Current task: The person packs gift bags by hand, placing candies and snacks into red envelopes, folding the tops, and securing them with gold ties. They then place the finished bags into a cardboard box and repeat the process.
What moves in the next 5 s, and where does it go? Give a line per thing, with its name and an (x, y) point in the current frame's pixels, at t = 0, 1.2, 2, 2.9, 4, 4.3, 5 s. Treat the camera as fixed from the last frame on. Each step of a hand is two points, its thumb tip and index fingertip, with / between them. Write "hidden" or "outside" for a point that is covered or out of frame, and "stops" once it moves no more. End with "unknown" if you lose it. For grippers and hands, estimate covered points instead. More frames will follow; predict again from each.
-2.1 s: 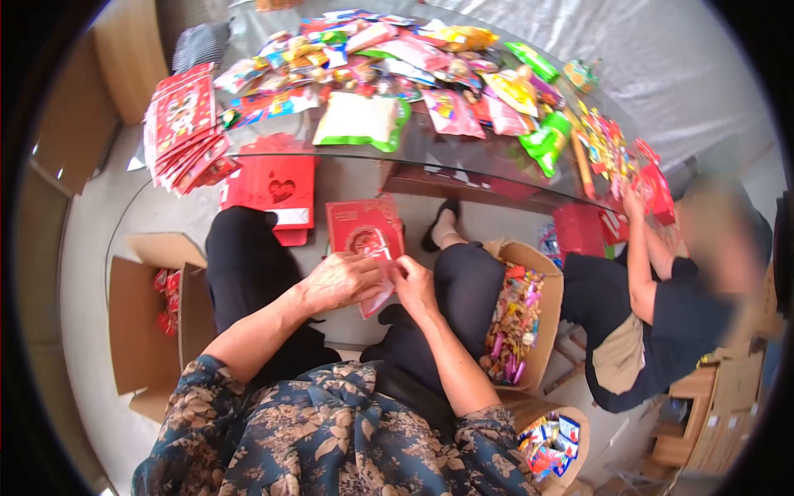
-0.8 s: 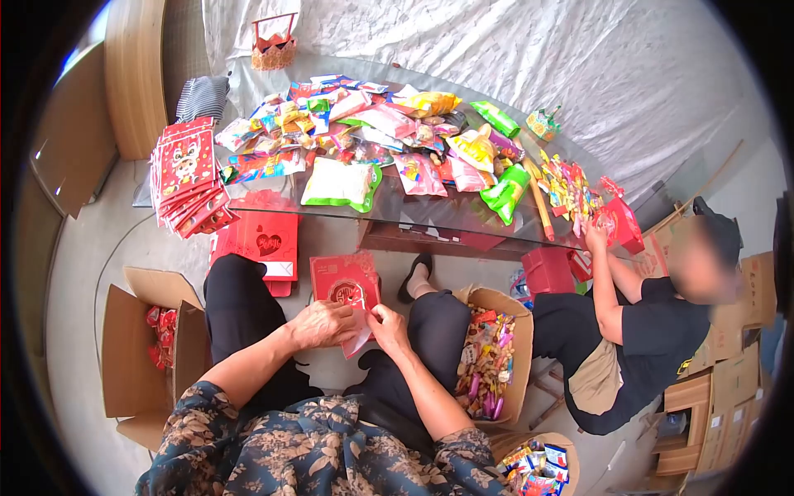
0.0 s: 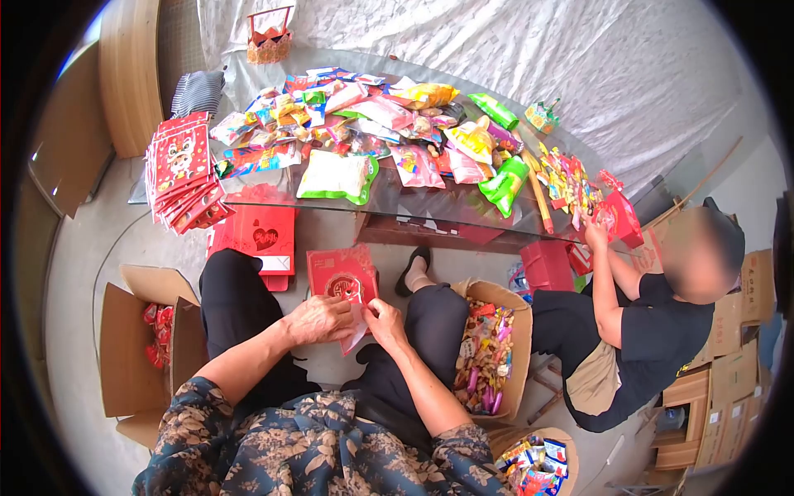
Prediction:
red drawstring gift bag: (352, 322) (350, 324) (353, 308) (357, 304) (357, 288) (359, 283) (352, 266)
left hand: (348, 334)/(344, 324) (335, 323)/(337, 318) (340, 325)/(345, 316) (334, 311)/(332, 306) (337, 302)/(332, 298) (339, 298)/(336, 292) (334, 291)/(331, 284)
right hand: (363, 308)/(367, 309) (364, 309)/(367, 308) (346, 300)/(335, 297) (390, 311)/(379, 310) (391, 284)/(381, 280) (397, 183)/(398, 167) (410, 126)/(416, 112)

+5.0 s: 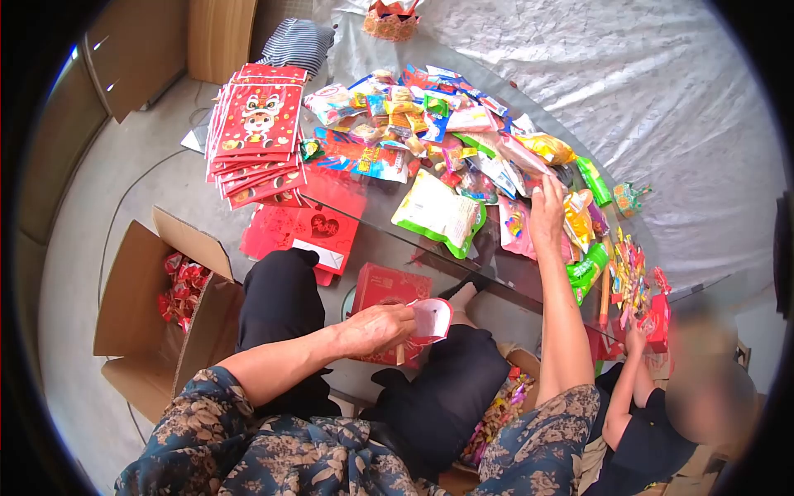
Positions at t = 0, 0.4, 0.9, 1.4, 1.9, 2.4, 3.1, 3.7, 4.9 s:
pink snack packet: (524, 157) (561, 215) (547, 253) (544, 258) (545, 260) (542, 281) stops
right hand: (536, 190)/(545, 175) (577, 257)/(570, 247) (539, 291)/(542, 279) (541, 296)/(542, 294) (540, 277)/(538, 281) (540, 295)/(536, 301) (525, 310)/(517, 313) (504, 320)/(500, 323) (513, 235)/(544, 217)

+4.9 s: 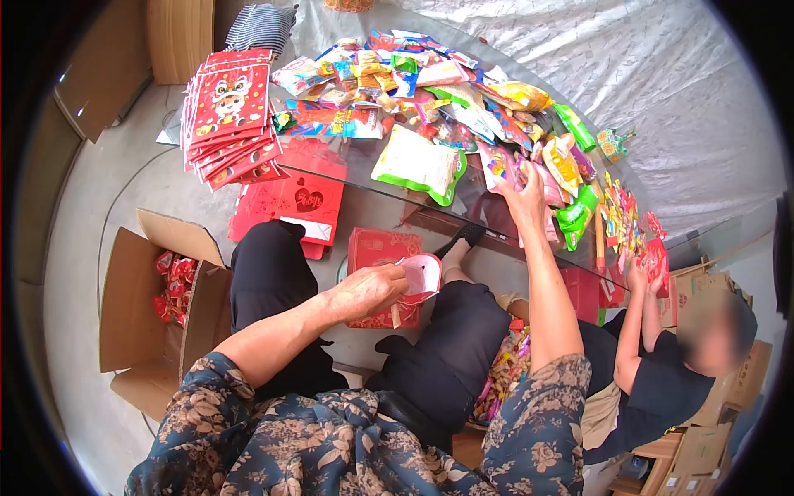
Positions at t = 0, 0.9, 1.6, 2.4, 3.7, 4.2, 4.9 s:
red drawstring gift bag: (418, 278) (422, 276) (422, 270) (425, 272) (432, 287) (423, 290) (432, 289)
small purple and yellow wrapped candy: hidden hidden hidden (543, 143) (488, 300) (446, 290) hidden
left hand: (397, 296)/(394, 292) (401, 302)/(401, 289) (403, 298)/(404, 289) (407, 298)/(404, 288) (408, 299)/(409, 297) stops
right hand: (497, 180)/(526, 160) (512, 150)/(536, 143) (522, 139)/(534, 142) (538, 144)/(545, 142) (501, 297)/(501, 280) (430, 292)/(438, 273) (497, 311)/(494, 299)

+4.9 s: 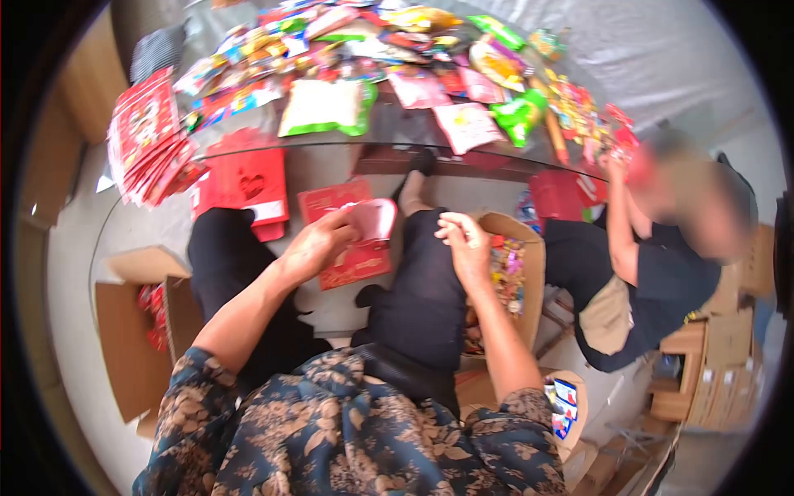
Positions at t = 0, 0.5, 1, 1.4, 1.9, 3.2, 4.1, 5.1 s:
red drawstring gift bag: (371, 222) (379, 224) (373, 223) (352, 220) (341, 218) (340, 215) (349, 221) (360, 226)
white and blue snack packet: hidden hidden hidden hidden hidden (387, 42) (499, 106) (459, 174)
right hand: (450, 226)/(444, 214) (455, 232)/(449, 223) (452, 233)/(446, 226) (446, 227)/(441, 219) (415, 164)/(406, 156) (402, 44)/(396, 33) (521, 103)/(512, 88) (506, 183)/(489, 162)

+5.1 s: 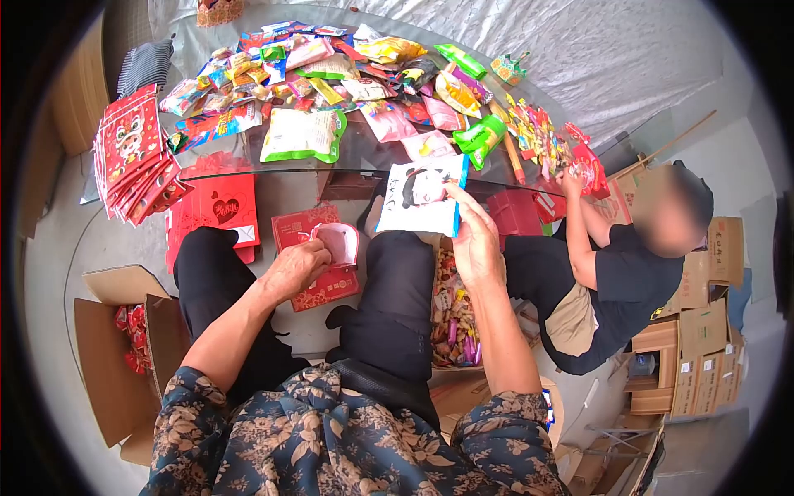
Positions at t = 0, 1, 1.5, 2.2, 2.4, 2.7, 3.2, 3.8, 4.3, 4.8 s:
white and blue snack packet: (423, 197) (406, 210) (397, 212) (383, 212) (381, 213) (376, 211) (333, 204) (308, 203) (330, 234) (330, 250)
left hand: (322, 268)/(325, 263) (324, 269)/(329, 263) (325, 268)/(327, 264) (327, 267)/(329, 262) (326, 267)/(331, 262) (328, 267)/(327, 255) (331, 249)/(308, 185) (313, 235)/(314, 211) (319, 235)/(325, 233) (321, 236)/(326, 227)
right hand: (465, 203)/(450, 185) (444, 218)/(430, 199) (434, 220)/(420, 201) (419, 220)/(401, 203) (415, 222)/(401, 204) (411, 220)/(397, 200) (361, 215)/(343, 196) (354, 221)/(347, 192) (348, 251)/(345, 235) (349, 239)/(346, 231)

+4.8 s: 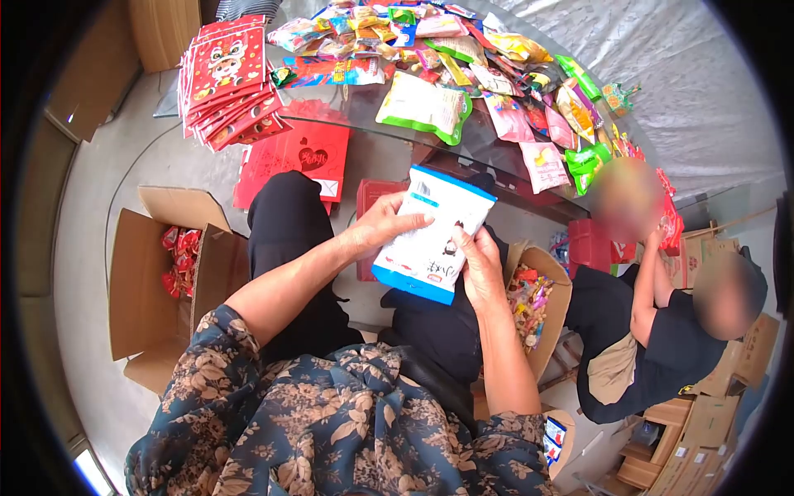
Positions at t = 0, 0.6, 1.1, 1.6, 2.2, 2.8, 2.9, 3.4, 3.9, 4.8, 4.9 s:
white and blue snack packet: (433, 234) (424, 231) (425, 236) (425, 248) (427, 253) (499, 233) (530, 222) (548, 152) stops
left hand: (430, 219)/(434, 210) (422, 210)/(427, 199) (425, 217)/(426, 205) (431, 228)/(432, 218) (431, 225)/(435, 224) (433, 234)/(439, 220) (428, 252)/(439, 235) (418, 252)/(434, 231) (418, 247)/(426, 240) stops
right hand: (458, 230)/(453, 220) (550, 230)/(547, 219) (485, 235)/(470, 228) (448, 249)/(432, 239) (450, 255)/(434, 246) (525, 241)/(515, 230) (551, 231)/(542, 217) (549, 174)/(542, 164) (486, 209)/(484, 196) (470, 227)/(470, 220) (469, 227)/(469, 221)

